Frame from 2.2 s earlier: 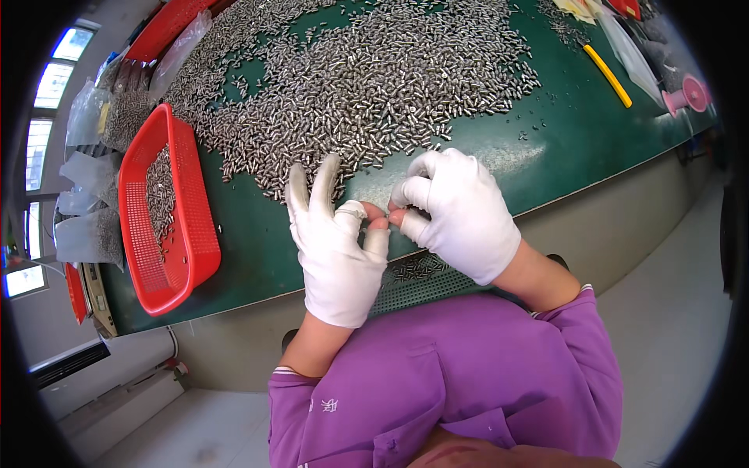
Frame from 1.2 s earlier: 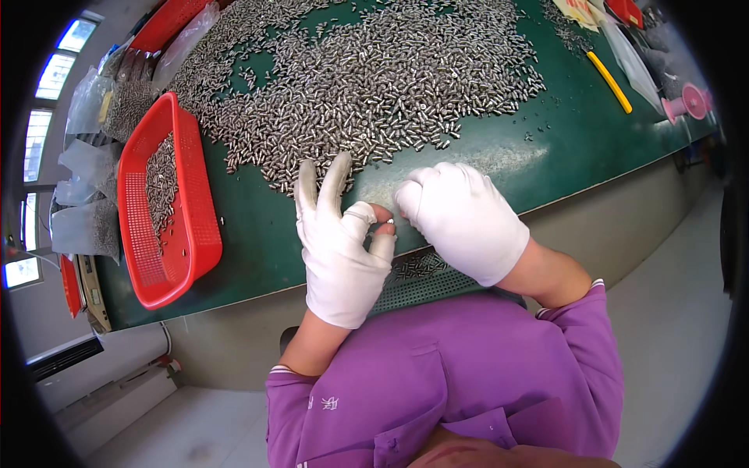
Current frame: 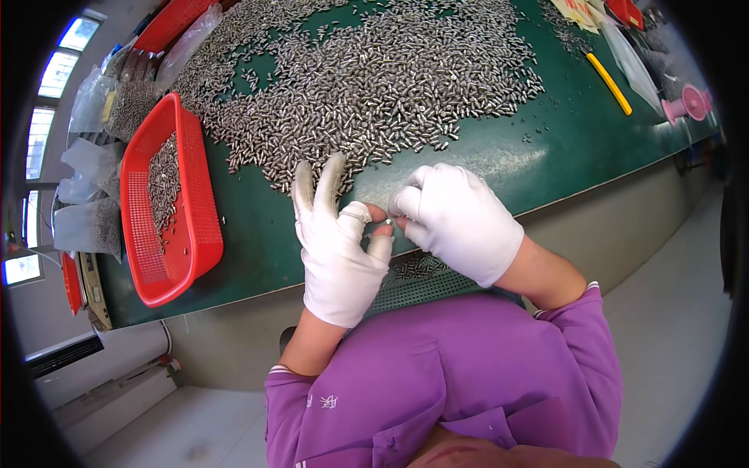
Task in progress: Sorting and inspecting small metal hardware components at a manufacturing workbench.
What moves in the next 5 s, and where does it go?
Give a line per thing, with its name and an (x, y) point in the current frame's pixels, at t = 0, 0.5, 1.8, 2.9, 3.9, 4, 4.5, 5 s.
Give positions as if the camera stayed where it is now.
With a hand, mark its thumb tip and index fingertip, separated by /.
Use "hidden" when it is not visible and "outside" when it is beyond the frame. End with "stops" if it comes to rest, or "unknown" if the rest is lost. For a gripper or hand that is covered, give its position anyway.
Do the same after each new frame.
small silver metal pin: (389, 221) (389, 221) (403, 215) (392, 219) hidden hidden hidden hidden
small silver metal pin: hidden hidden hidden hidden hidden hidden (359, 187) (361, 202)
small silver metal pin: hidden hidden hidden hidden hidden hidden (422, 184) (367, 201)
left hand: (374, 225)/(368, 214) (375, 225)/(368, 215) (392, 218)/(391, 214) (379, 225)/(373, 223) (371, 257)/(368, 250) (345, 224)/(339, 217) (351, 196)/(344, 187) (349, 202)/(339, 190)
right hand: (405, 220)/(408, 208) (407, 226)/(407, 209) (427, 203)/(417, 198) (404, 219)/(408, 212) (452, 192)/(449, 183) (456, 158)/(455, 151) (429, 184)/(436, 177) (379, 199)/(386, 188)

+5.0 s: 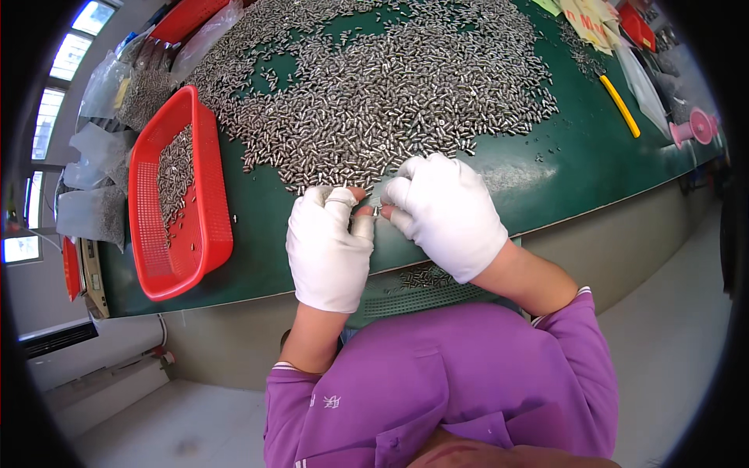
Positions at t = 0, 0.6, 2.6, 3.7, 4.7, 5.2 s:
small silver metal pin: (374, 211) (372, 205) (378, 210) (385, 224) stops
small silver metal pin: (380, 209) (381, 204) (383, 207) (389, 223) hidden hidden
left hand: (362, 210)/(354, 197) (365, 211)/(358, 203) (370, 215)/(359, 212) (376, 235)/(365, 228) (367, 230)/(364, 225) (378, 229)/(369, 223)
right hand: (392, 208)/(400, 199) (398, 201)/(384, 191) (393, 210)/(401, 202) (402, 225)/(405, 217) (414, 230)/(419, 225) (402, 222)/(398, 218)

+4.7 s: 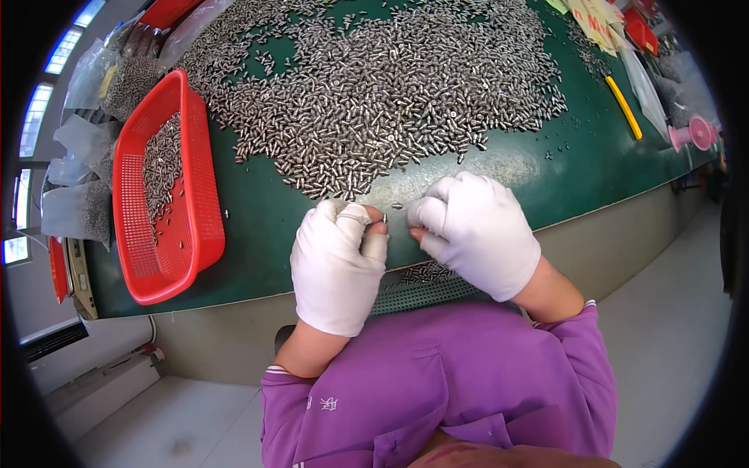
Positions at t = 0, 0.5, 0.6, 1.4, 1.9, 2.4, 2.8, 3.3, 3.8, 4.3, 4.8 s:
small silver metal pin: hidden hidden hidden hidden hidden (375, 193) (386, 196) (390, 202) (388, 211) (391, 209) (387, 222)
left hand: (369, 226)/(367, 221) (380, 225)/(371, 219) (378, 223)/(369, 219) (371, 225)/(368, 222) (382, 257)/(376, 246) (366, 196)/(359, 192) (372, 202)/(367, 198) unknown
right hand: (419, 226)/(426, 222) (408, 218)/(403, 214) (407, 216)/(407, 210) (402, 227)/(408, 221) (414, 232)/(404, 217) (389, 195)/(387, 183) (397, 201)/(405, 191) (406, 201)/(408, 197) (405, 218)/(415, 216) (395, 215)/(402, 204) (396, 222)/(400, 213)

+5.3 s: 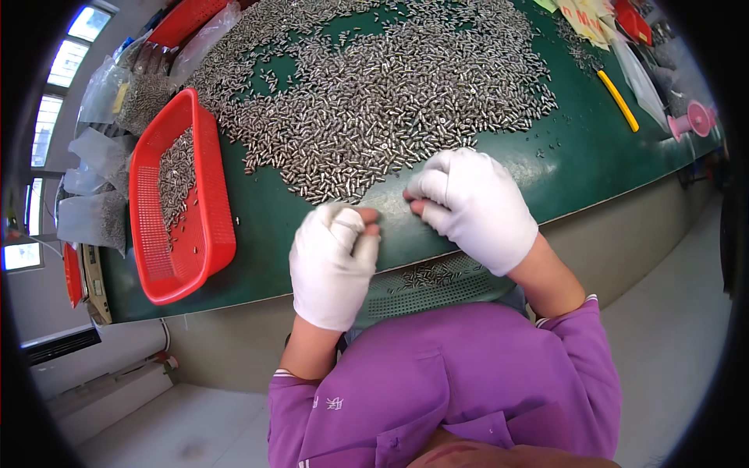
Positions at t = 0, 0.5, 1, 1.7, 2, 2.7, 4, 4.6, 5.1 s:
small silver metal pin: hidden (376, 197) (384, 224) (382, 230) (382, 227) (380, 243) hidden hidden hidden
left hand: (373, 234)/(369, 225) (362, 202)/(356, 193) (359, 225)/(362, 219) (363, 234)/(357, 233) (373, 235)/(363, 231) (370, 252)/(362, 244) (368, 213)/(357, 212) (369, 222)/(363, 219) (378, 227)/(372, 222)
right hand: (413, 214)/(418, 204) (385, 202)/(388, 188) (398, 218)/(397, 215) (395, 228)/(400, 221) (393, 228)/(398, 222) (394, 245)/(394, 236) (390, 219)/(394, 206) (393, 213)/(397, 204) (396, 219)/(403, 215)

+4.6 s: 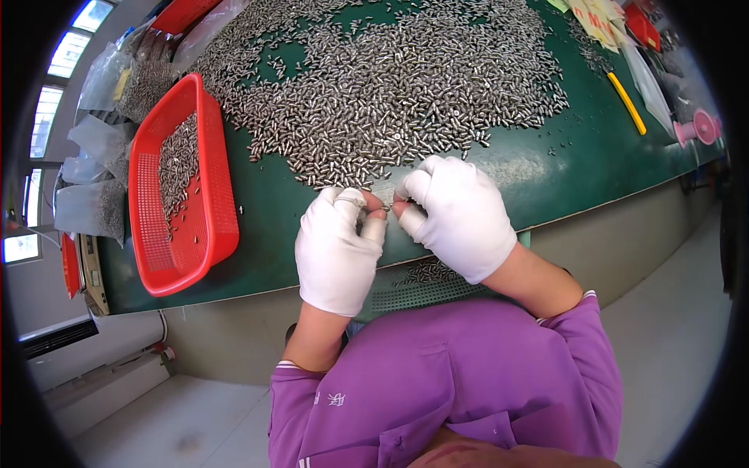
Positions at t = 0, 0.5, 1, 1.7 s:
left hand: (377, 214)/(371, 210) (386, 220)/(380, 214) (383, 220)/(375, 212) (378, 229)/(373, 225)
right hand: (402, 206)/(407, 196) (405, 212)/(412, 208) (401, 209)/(405, 200) (398, 228)/(400, 214)

